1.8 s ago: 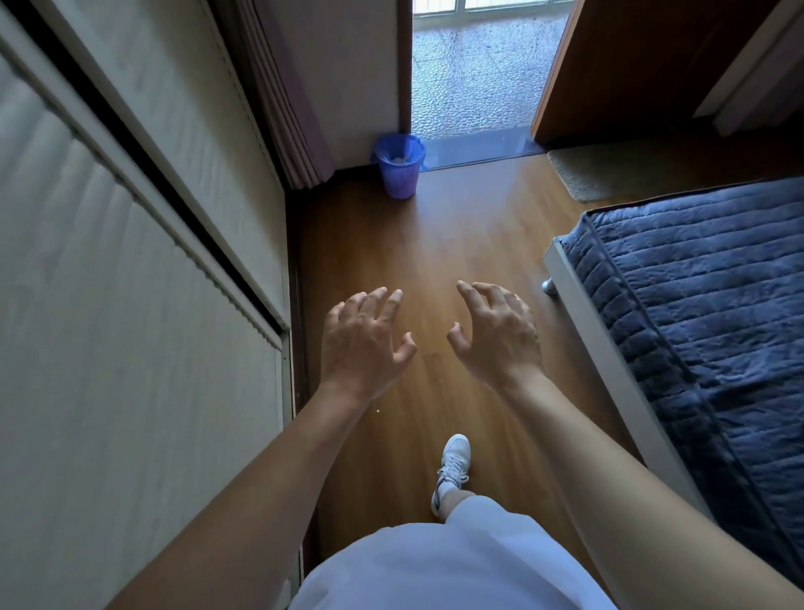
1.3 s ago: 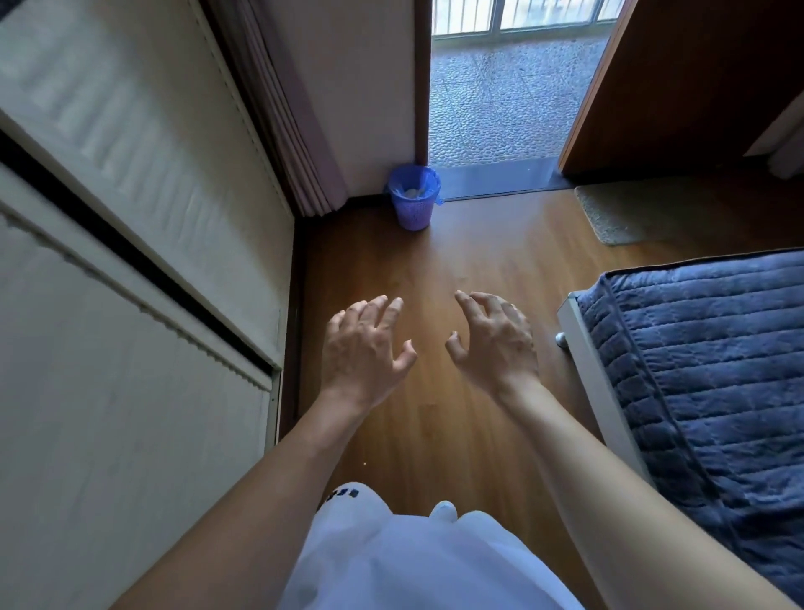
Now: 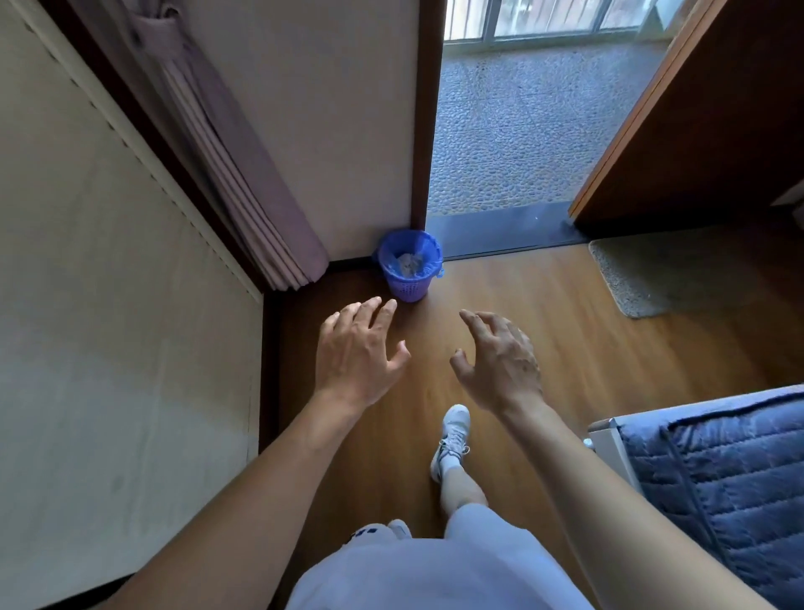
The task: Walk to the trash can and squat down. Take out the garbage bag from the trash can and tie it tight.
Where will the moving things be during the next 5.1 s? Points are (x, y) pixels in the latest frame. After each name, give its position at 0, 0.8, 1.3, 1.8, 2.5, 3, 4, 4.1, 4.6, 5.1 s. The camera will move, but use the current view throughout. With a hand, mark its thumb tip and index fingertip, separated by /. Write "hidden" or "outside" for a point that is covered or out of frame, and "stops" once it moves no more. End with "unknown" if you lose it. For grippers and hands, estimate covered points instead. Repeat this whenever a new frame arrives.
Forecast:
left hand: (401, 343)/(387, 306) (431, 192)/(414, 176) (402, 167)/(386, 156) (376, 175)/(364, 166) (395, 244)/(383, 235) (388, 284)/(376, 270) (380, 270)/(383, 274) (379, 268)/(383, 272) (378, 249)/(383, 251) (378, 253)/(383, 255)
right hand: (461, 354)/(467, 315) (482, 193)/(482, 176) (458, 172)/(461, 157) (442, 178)/(447, 163) (445, 244)/(447, 233) (442, 281)/(447, 272) (448, 260)/(451, 258) (446, 257)/(447, 257) (442, 242)/(440, 244) (437, 245)/(433, 247)

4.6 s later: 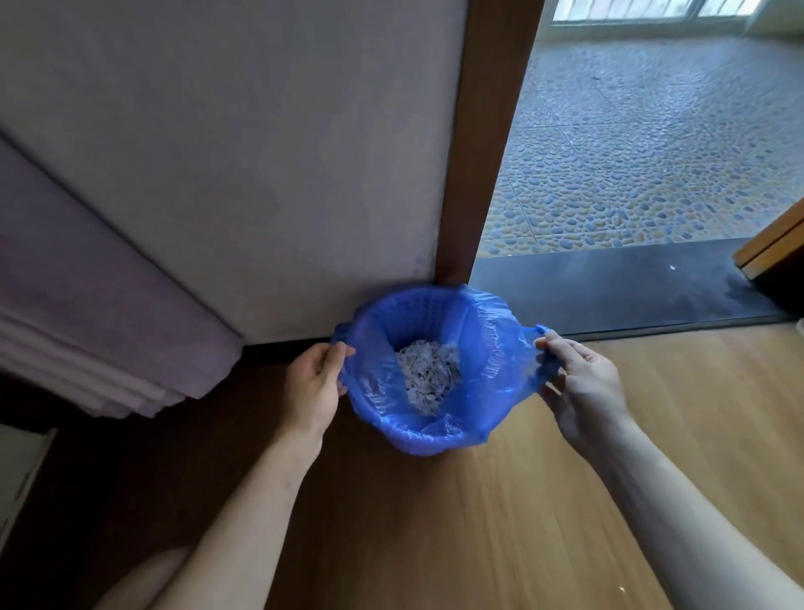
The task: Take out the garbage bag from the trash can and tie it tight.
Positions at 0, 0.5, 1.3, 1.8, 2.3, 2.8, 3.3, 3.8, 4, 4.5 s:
blue plastic garbage bag: (435, 370) (436, 399) (438, 400) (435, 406) (431, 411) (437, 402) (437, 410) (439, 410) (440, 418) (435, 436)
left hand: (338, 345)/(353, 353) (341, 357)/(354, 365) (384, 332)/(395, 348) (378, 472)/(375, 479) (353, 429)/(362, 444) (361, 407)/(354, 352) (355, 364)/(356, 395) (355, 336)/(369, 334) (374, 323)/(387, 324) (437, 372)/(457, 364)
right hand: (545, 337)/(538, 341) (523, 342)/(509, 344) (479, 336)/(475, 352) (487, 451)/(500, 430) (494, 412)/(494, 412) (516, 354)/(531, 339) (528, 351)/(539, 379) (547, 310)/(539, 258) (490, 331)/(510, 252) (401, 382)/(416, 382)

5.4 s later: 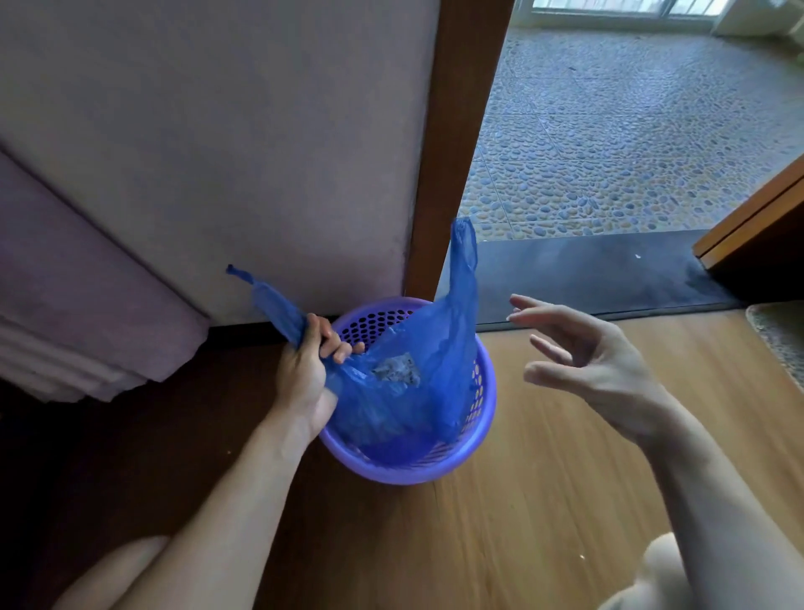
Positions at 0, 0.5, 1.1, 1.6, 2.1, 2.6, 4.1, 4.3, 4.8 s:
blue plastic garbage bag: (404, 384) (410, 393) (404, 407) (401, 400) (415, 399) (418, 404) (424, 400) (417, 387) (415, 404)
left hand: (317, 315)/(330, 338) (371, 320)/(397, 337) (372, 343)/(367, 370) (379, 335)/(391, 357) (381, 352)/(399, 346) (385, 368)/(410, 347) (425, 386)/(407, 382) (417, 356)/(401, 322) (406, 356)/(398, 357)
right hand: (520, 383)/(506, 317) (444, 314)/(420, 329) (449, 306)/(446, 313) (449, 297)/(426, 314) (405, 354)/(405, 363) (410, 340)/(399, 350) (432, 311)/(443, 324) (422, 313)/(430, 330) (389, 366)/(432, 379)

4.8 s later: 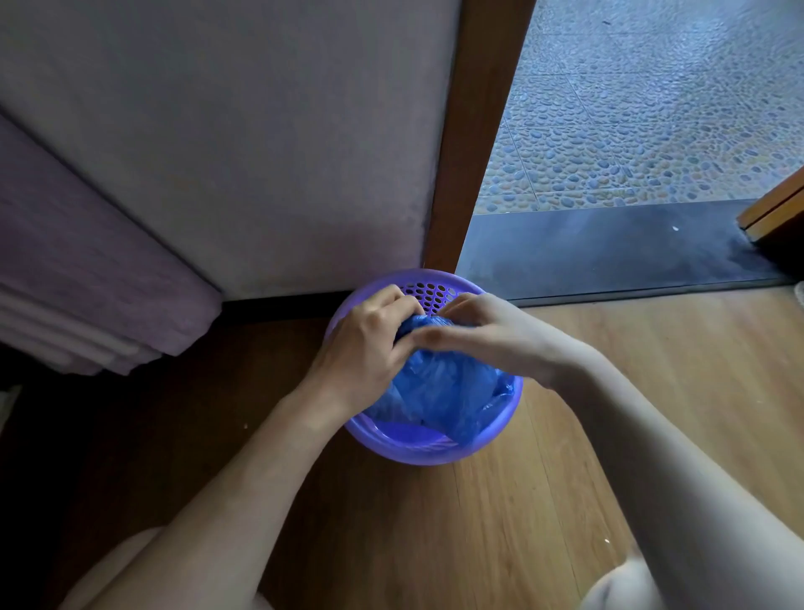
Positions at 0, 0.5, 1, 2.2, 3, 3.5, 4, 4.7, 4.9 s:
blue plastic garbage bag: (437, 381) (438, 384) (426, 380) (420, 361) (422, 371) (412, 369) hidden hidden hidden
left hand: (428, 330)/(419, 331) (434, 350)/(442, 360) (421, 319)/(434, 327) (339, 263)/(341, 282) (329, 282)/(327, 293) (380, 268)/(394, 282) outside unknown
right hand: (410, 339)/(455, 354) (451, 352)/(428, 291) (419, 350)/(442, 329) (519, 240)/(523, 264) (520, 262)/(509, 275) (436, 269)/(451, 305) unknown

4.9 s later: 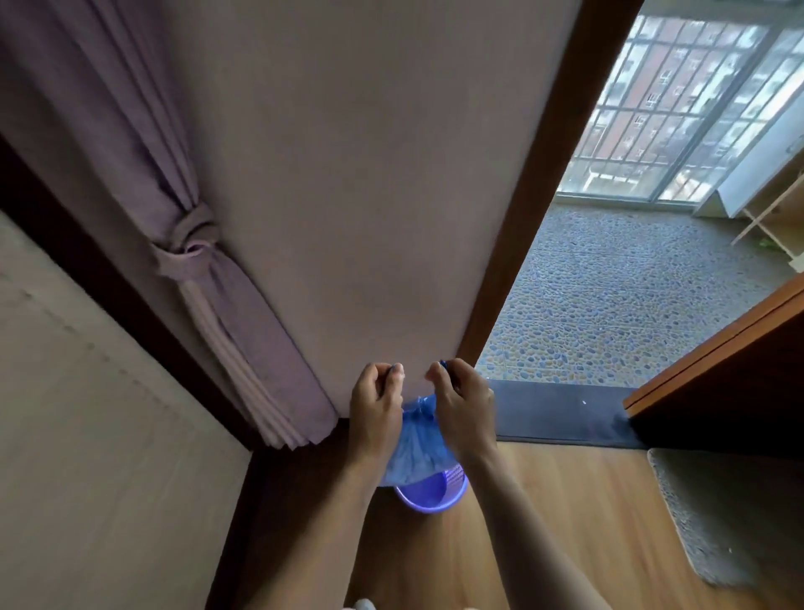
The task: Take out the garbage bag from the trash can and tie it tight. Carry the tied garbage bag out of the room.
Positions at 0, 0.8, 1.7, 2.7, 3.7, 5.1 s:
blue plastic garbage bag: (418, 444) (282, 514) outside hidden hidden hidden
left hand: (395, 368)/(401, 383) (205, 507)/(227, 511) unknown
right hand: (437, 369)/(427, 383) (242, 451)/(255, 467) unknown

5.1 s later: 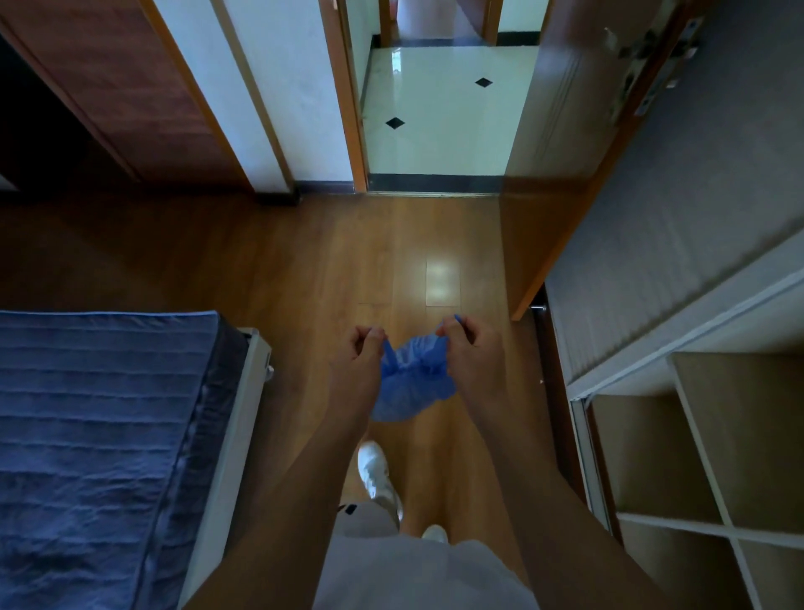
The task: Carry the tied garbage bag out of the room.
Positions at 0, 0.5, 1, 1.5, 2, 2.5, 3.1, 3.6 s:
blue plastic garbage bag: (412, 380) (393, 256) (384, 140) (417, 78) (425, 33) (393, 20) (354, 53) (340, 110)
left hand: (375, 331)/(387, 341) (368, 191)/(373, 201) (367, 115)/(373, 121) (394, 43)/(400, 52) (405, 10)/(412, 13) (375, 2)/(381, 10) (330, 51)/(335, 53) (331, 114)/(332, 115)
right hand: (447, 318)/(434, 333) (418, 182)/(411, 197) (410, 107)/(403, 119) (432, 31)/(427, 38) (445, 3)/(438, 14) (404, 2)/(401, 10) (359, 33)/(360, 40) (346, 101)/(346, 102)

